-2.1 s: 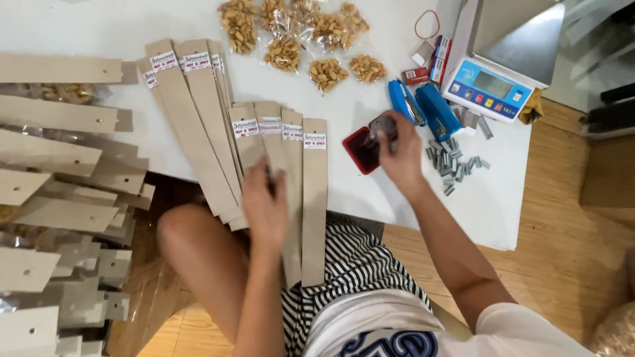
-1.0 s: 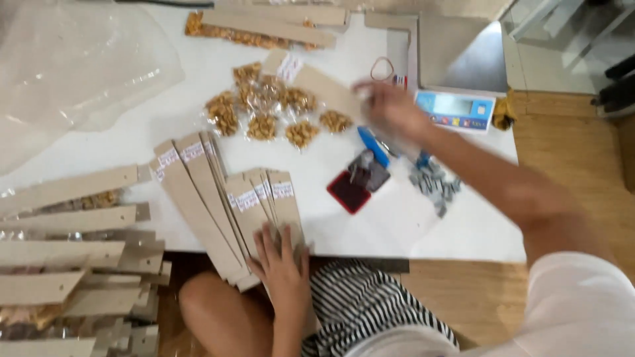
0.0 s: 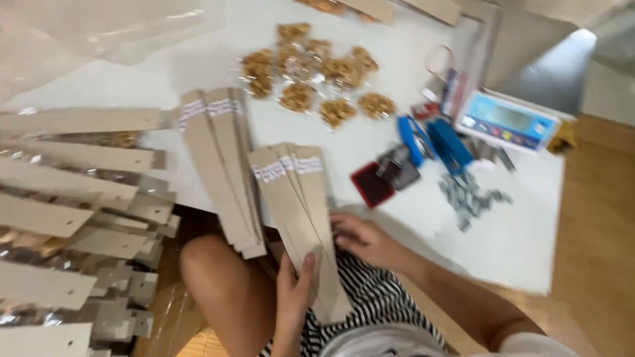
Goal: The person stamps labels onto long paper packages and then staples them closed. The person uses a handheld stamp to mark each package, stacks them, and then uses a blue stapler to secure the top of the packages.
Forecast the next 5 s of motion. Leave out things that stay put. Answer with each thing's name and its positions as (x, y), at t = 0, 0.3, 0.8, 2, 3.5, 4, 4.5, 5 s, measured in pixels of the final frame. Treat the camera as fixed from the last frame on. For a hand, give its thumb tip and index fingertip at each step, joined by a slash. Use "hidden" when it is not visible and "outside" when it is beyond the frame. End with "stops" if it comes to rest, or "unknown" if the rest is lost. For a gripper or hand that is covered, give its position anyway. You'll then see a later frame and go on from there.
bunch of labeled cardboard strips: (300, 226) (309, 231) (203, 176) (275, 225) (290, 195) (293, 265) (304, 279) (303, 276)
small hand stamp: (393, 164) (394, 164) (407, 153) (369, 203) (541, 213) stops
red ink pad: (383, 178) (383, 178) (385, 175) (366, 189) (537, 204) stops
large blue stapler: (449, 146) (449, 146) (449, 146) (449, 146) (445, 148) (461, 125) (358, 147) (325, 177)
left hand: (309, 251)/(302, 240) (319, 256)/(297, 233) (224, 190)/(184, 179) (294, 258)/(269, 241) (299, 217)/(276, 192) (319, 300)/(280, 259) (327, 329)/(299, 290) (330, 325)/(296, 288)
right hand: (337, 239)/(325, 222) (414, 185)/(390, 168) (412, 173)/(411, 148) (363, 220)/(382, 182) (452, 151)/(461, 131) (461, 130)/(477, 117) (350, 153)/(358, 120) (321, 153)/(311, 165)

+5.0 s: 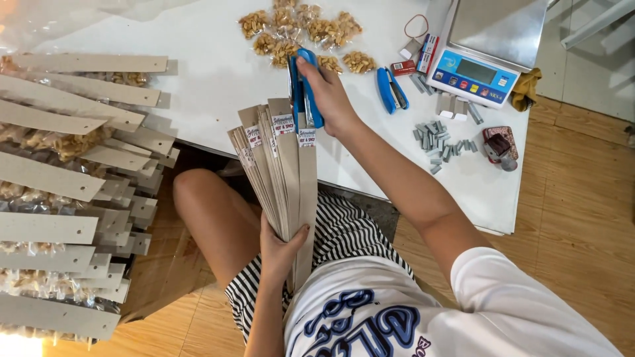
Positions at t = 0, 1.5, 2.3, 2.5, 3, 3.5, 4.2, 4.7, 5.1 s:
bunch of labeled cardboard strips: (285, 183) (280, 187) (275, 187) (274, 187) stops
large blue stapler: (306, 89) (292, 87) (281, 93) (283, 94) (280, 90) (275, 92) (277, 90) (277, 85) (274, 86)
left hand: (306, 225)/(279, 197) (299, 221)/(268, 200) (298, 219)/(260, 201) (287, 221)/(265, 200) (298, 220)/(260, 201) (296, 221)/(259, 202) (293, 220)/(255, 204) (292, 220)/(258, 204) (287, 219)/(256, 204)
right hand: (300, 58)/(293, 77) (281, 56)/(278, 78) (268, 60)/(270, 87) (268, 63)/(275, 87) (266, 56)/(273, 84) (261, 57)/(266, 84) (263, 57)/(267, 83) (263, 49)/(262, 76) (259, 54)/(260, 82)

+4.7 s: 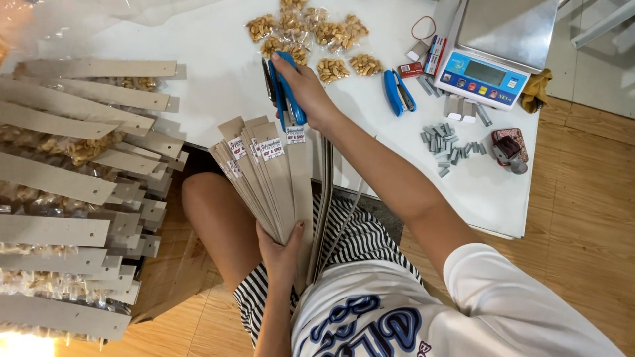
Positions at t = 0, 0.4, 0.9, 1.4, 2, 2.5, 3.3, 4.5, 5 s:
large blue stapler: (286, 90) (282, 91) (279, 97) (275, 93) (272, 96) (267, 97) stops
left hand: (300, 224)/(267, 207) (296, 223)/(264, 207) (289, 223)/(268, 204) (288, 224)/(266, 204) (298, 221)/(266, 206) (297, 222)/(263, 208) (296, 224)/(253, 209) (284, 223)/(255, 209) (296, 222)/(255, 208)
right hand: (272, 55)/(271, 81) (269, 60)/(269, 87) (264, 67)/(269, 91) (262, 60)/(265, 91) (257, 62)/(263, 94) (251, 67)/(255, 91) (246, 72)/(259, 98) (250, 71)/(261, 94) (249, 68)/(260, 94)

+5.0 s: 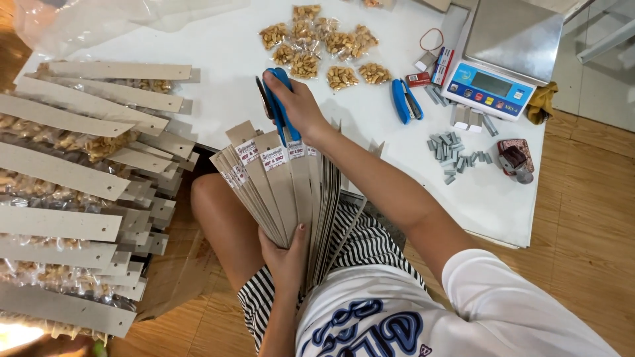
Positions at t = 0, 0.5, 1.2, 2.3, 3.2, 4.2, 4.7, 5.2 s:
large blue stapler: (280, 105) (279, 101) (305, 161) (289, 106) (281, 111) (275, 93) (273, 95) (273, 109)
left hand: (302, 224)/(262, 209) (298, 223)/(261, 209) (296, 234)/(265, 221) (304, 231)/(255, 216) (297, 229)/(267, 214) (297, 226)/(265, 215) (292, 228)/(266, 218) (294, 230)/(276, 218)
right hand: (262, 72)/(271, 98) (264, 67)/(262, 88) (283, 147)/(283, 146) (272, 76)/(275, 94) (264, 81)/(274, 104) (262, 56)/(262, 81) (261, 68)/(279, 89) (253, 78)/(268, 103)

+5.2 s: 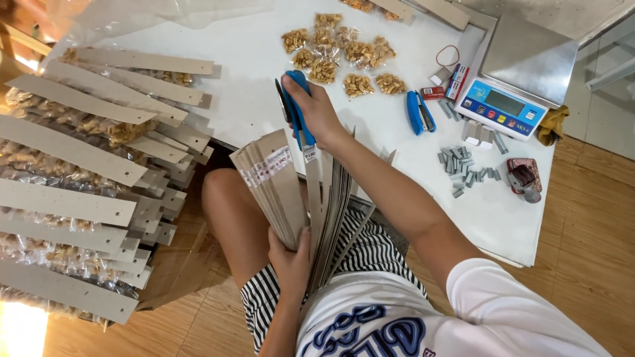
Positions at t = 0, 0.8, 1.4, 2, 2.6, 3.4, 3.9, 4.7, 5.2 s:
large blue stapler: (298, 109) (296, 103) (296, 103) (292, 115) (292, 104) (282, 106) (284, 102) (279, 113) (280, 109)
left hand: (305, 229)/(287, 216) (296, 228)/(288, 219) (296, 230)/(290, 224) (296, 230)/(291, 228) (295, 232)/(295, 235) (299, 229)/(286, 225) (294, 231)/(294, 233) (297, 229)/(282, 224) (294, 232)/(292, 231)
right hand: (283, 77)/(293, 103) (285, 73)/(290, 94) (285, 76)/(299, 98) (281, 87)/(290, 107) (280, 74)/(288, 99) (274, 76)/(271, 94) (272, 75)/(290, 98) (267, 84)/(269, 106) (266, 83)/(286, 105)

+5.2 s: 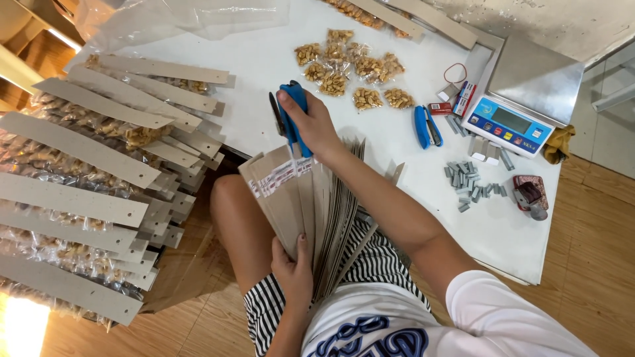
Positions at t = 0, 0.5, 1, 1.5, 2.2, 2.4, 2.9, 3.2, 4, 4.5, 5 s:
large blue stapler: (293, 119) (292, 118) (290, 123) (284, 127) (286, 125) (285, 122) (286, 120) (282, 127) (283, 130) (282, 123) (288, 117)
left hand: (300, 239)/(299, 238) (298, 240)/(301, 249) (309, 237)/(297, 234) (306, 237)/(295, 235) (307, 238)/(300, 238) (301, 237)/(296, 242) (299, 238)/(297, 250) (304, 235)/(289, 229) (306, 234)/(289, 222) (299, 237)/(300, 242) (303, 236)/(294, 225)
right hand: (281, 94)/(299, 115) (280, 88)/(288, 112) (277, 95)/(281, 121) (270, 96)/(276, 121) (273, 96)/(279, 121) (274, 98)/(288, 118) (278, 98)/(293, 119) (270, 103)/(284, 125) (276, 101)/(276, 120) (273, 99)/(283, 120) (286, 90)/(277, 95)

